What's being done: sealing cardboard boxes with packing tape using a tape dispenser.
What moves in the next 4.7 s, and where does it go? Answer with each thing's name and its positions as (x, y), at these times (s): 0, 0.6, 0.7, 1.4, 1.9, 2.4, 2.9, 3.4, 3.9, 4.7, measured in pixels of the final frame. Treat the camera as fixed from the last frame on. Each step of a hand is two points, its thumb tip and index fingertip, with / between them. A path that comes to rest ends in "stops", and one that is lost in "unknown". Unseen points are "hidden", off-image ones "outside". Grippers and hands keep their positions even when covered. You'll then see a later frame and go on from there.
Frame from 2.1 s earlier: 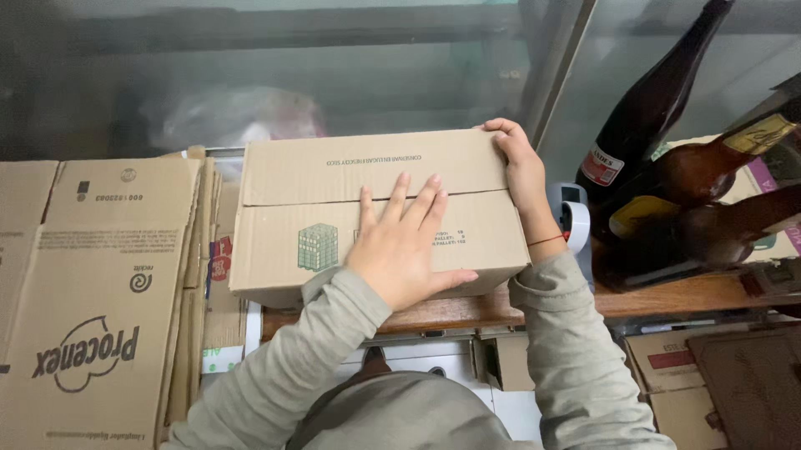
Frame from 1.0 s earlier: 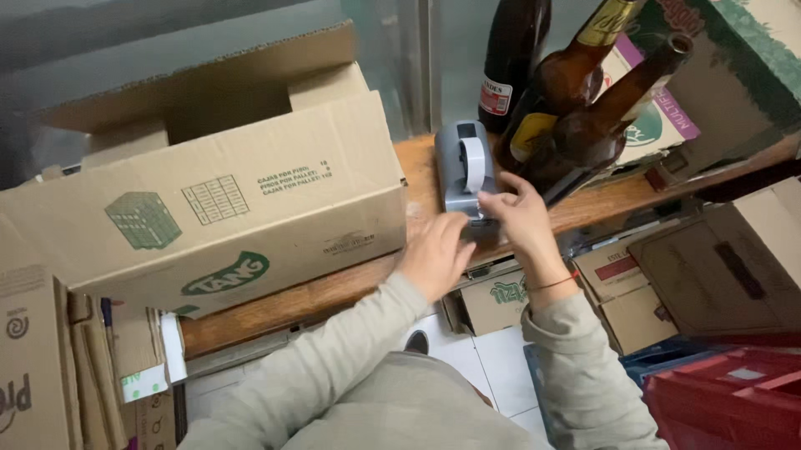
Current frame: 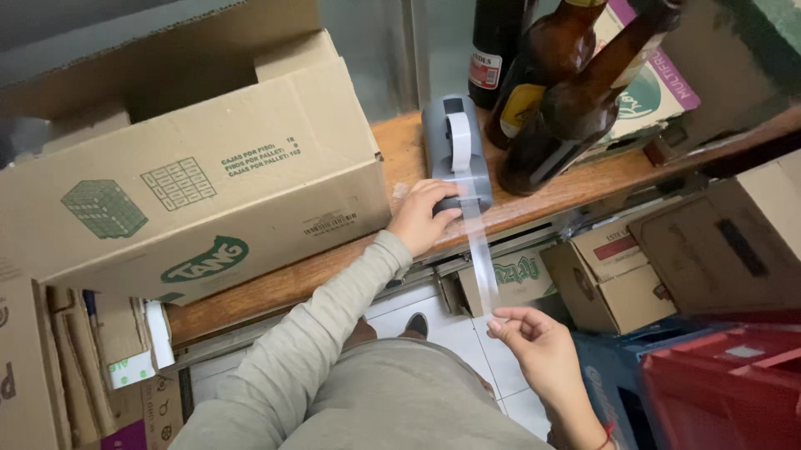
strip of clear tape: (481, 256) (479, 255) (480, 256) (489, 273) (481, 276) (482, 284) (484, 288) (487, 300) (487, 287) (469, 323)
left hand: (458, 211)/(464, 192) (460, 194)/(461, 198) (457, 190)/(460, 192) (473, 195)/(469, 187) (477, 200)/(468, 190) (475, 200)/(464, 189) (474, 201)/(465, 191) (486, 217)/(465, 193) (481, 203)/(467, 191) (491, 219)/(465, 193)
right hand: (492, 323)/(494, 316) (498, 330)/(497, 330) (500, 325)/(497, 330) (506, 345)/(504, 352) (493, 340)/(490, 350) (489, 342)/(488, 355) (490, 340)/(486, 359) (497, 354)/(495, 364) (495, 336)/(494, 348) (479, 352)/(478, 364)

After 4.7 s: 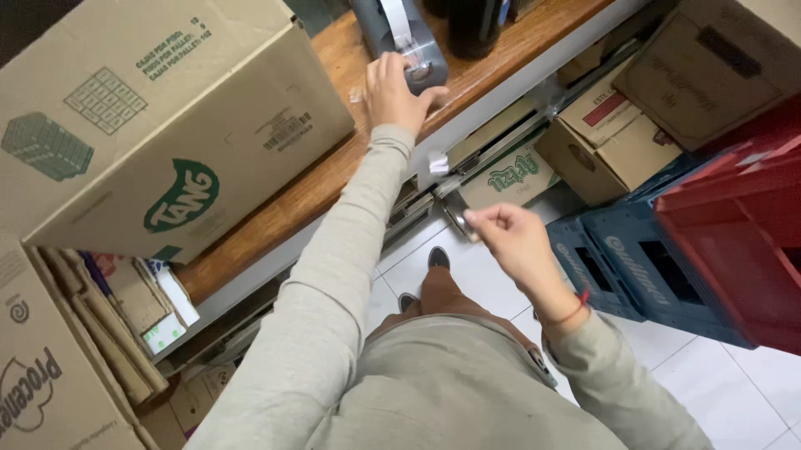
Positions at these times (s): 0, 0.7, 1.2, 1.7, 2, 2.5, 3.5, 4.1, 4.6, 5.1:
Tang cardboard box: (163, 125) (163, 125) (163, 125) (163, 125) (163, 125) (163, 125) (155, 105) stops
strip of clear tape: (448, 190) (492, 259) (445, 210) (433, 175) (336, 175) (129, 121) (50, 58) (38, 54) (42, 51) (45, 56)
left hand: (446, 90)/(411, 70) (439, 213)/(488, 260) (344, 224)/(407, 153) (355, 245)/(360, 237) (232, 231)/(235, 217) outside outside outside outside outside
right hand: (466, 213)/(468, 226) (520, 237)/(565, 241) (434, 202)/(466, 210) (432, 146)/(456, 155) (445, 138)/(437, 126) (260, 40)/(263, 23) outside outside outside outside

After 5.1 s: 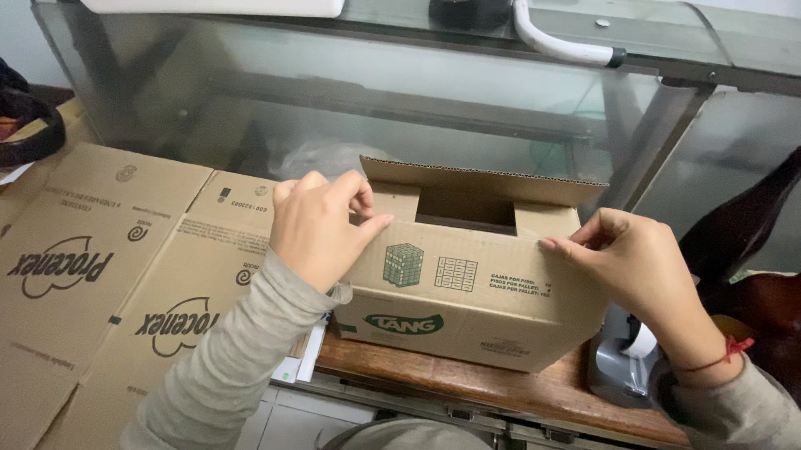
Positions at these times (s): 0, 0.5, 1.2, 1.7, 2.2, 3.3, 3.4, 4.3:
strip of clear tape: (466, 231) (467, 231) (464, 234) (465, 237) (479, 246) (468, 239) stops
left hand: (389, 223)/(364, 211) (387, 215)/(358, 216) (388, 217)/(362, 218) (395, 240)/(378, 176) (393, 235)/(388, 218) (386, 245)/(422, 217) (395, 249)/(437, 208) (429, 257)/(458, 246)
right hand: (547, 244)/(573, 259) (547, 248)/(576, 265) (547, 251)/(574, 268) (550, 251)/(578, 269) (573, 265)/(591, 268) (549, 296)/(607, 277) (553, 297)/(601, 283) (420, 331)/(433, 310)

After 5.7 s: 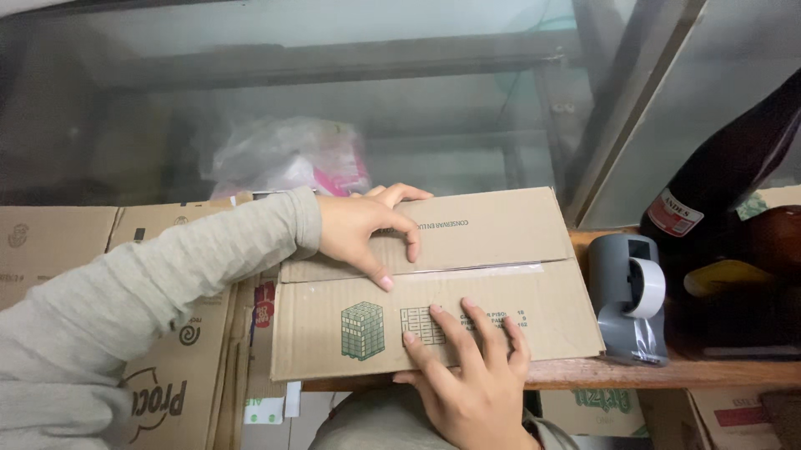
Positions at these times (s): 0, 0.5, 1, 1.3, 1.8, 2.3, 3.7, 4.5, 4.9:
left hand: (387, 290)/(408, 265) (401, 273)/(398, 265) (366, 267)/(404, 264) (334, 306)/(411, 268) (312, 282)/(412, 256) (425, 242)/(464, 212) (452, 276)/(479, 235) (442, 270)/(480, 236) (444, 276)/(483, 235)
right hand: (395, 365)/(411, 342) (393, 367)/(409, 341) (393, 369)/(408, 341) (394, 374)/(407, 346) (396, 375)/(410, 343) (409, 370)/(420, 340) (447, 375)/(458, 343) (457, 381)/(454, 295) (440, 392)/(484, 276)

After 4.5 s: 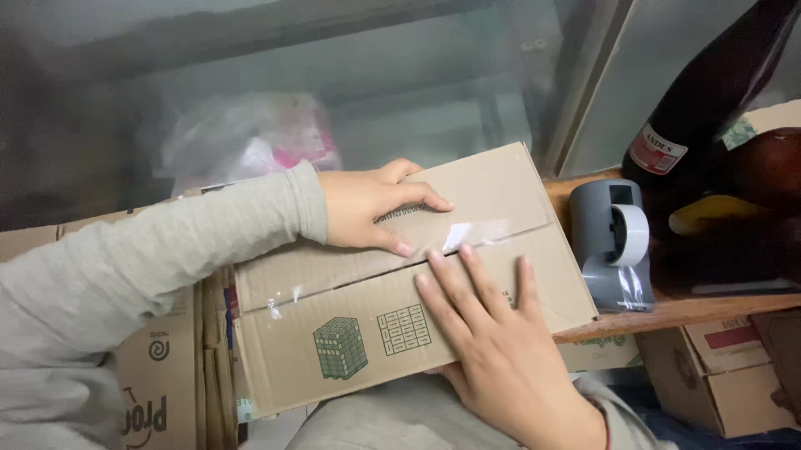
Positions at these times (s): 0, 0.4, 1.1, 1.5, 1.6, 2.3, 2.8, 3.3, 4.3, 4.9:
Tang cardboard box: (411, 273) (408, 274) (401, 284) (399, 297) (399, 297) (409, 314) (408, 309) (409, 288) (398, 269) (394, 261)
strip of clear tape: (398, 264) (398, 264) (433, 273) (436, 303) (440, 316) (423, 319) (427, 308) (412, 285) (404, 256) (411, 241)
left hand: (407, 250)/(446, 206) (409, 257)/(449, 205) (398, 258)/(422, 245) (359, 352)/(350, 307) (340, 332)/(327, 328) (319, 356)/(312, 355) (313, 366)/(312, 357) (305, 344)/(268, 282) (285, 271)/(288, 245) (306, 245)/(303, 231)
right hand: (437, 362)/(420, 277) (421, 375)/(450, 253) (480, 230)/(466, 209) (547, 266)/(555, 264) (557, 273)/(577, 279) (539, 289)/(547, 265) (566, 267)/(576, 249) (559, 291)/(554, 251) (535, 351)/(532, 204) (514, 340)/(489, 233)

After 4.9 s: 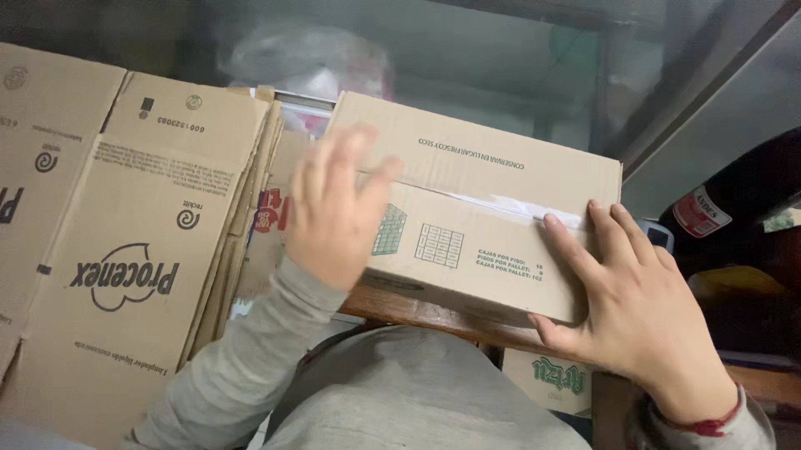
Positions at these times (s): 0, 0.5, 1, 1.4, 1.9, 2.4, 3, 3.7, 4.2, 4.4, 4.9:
Tang cardboard box: (457, 210) (460, 207) (461, 206) (461, 205) (461, 212) (458, 209) (465, 213) (458, 230) (471, 241) (466, 234) (520, 412)
left hand: (387, 163)/(392, 147) (483, 296)/(475, 203) (492, 312)/(489, 202) (489, 322)/(487, 197) (397, 229)/(365, 141) (338, 177)/(352, 135) (368, 150)/(375, 129) (453, 194)/(367, 102) (398, 187)/(334, 122) (396, 199)/(377, 142) (328, 266)/(338, 262)
right hand: (533, 324)/(548, 219) (531, 327)/(558, 220) (475, 281)/(517, 200) (499, 284)/(535, 202) (530, 277)/(563, 209) (567, 258)/(569, 216) (575, 218)/(583, 208) (559, 224)/(563, 224) (572, 240)/(580, 234) (573, 234)/(638, 203) outside

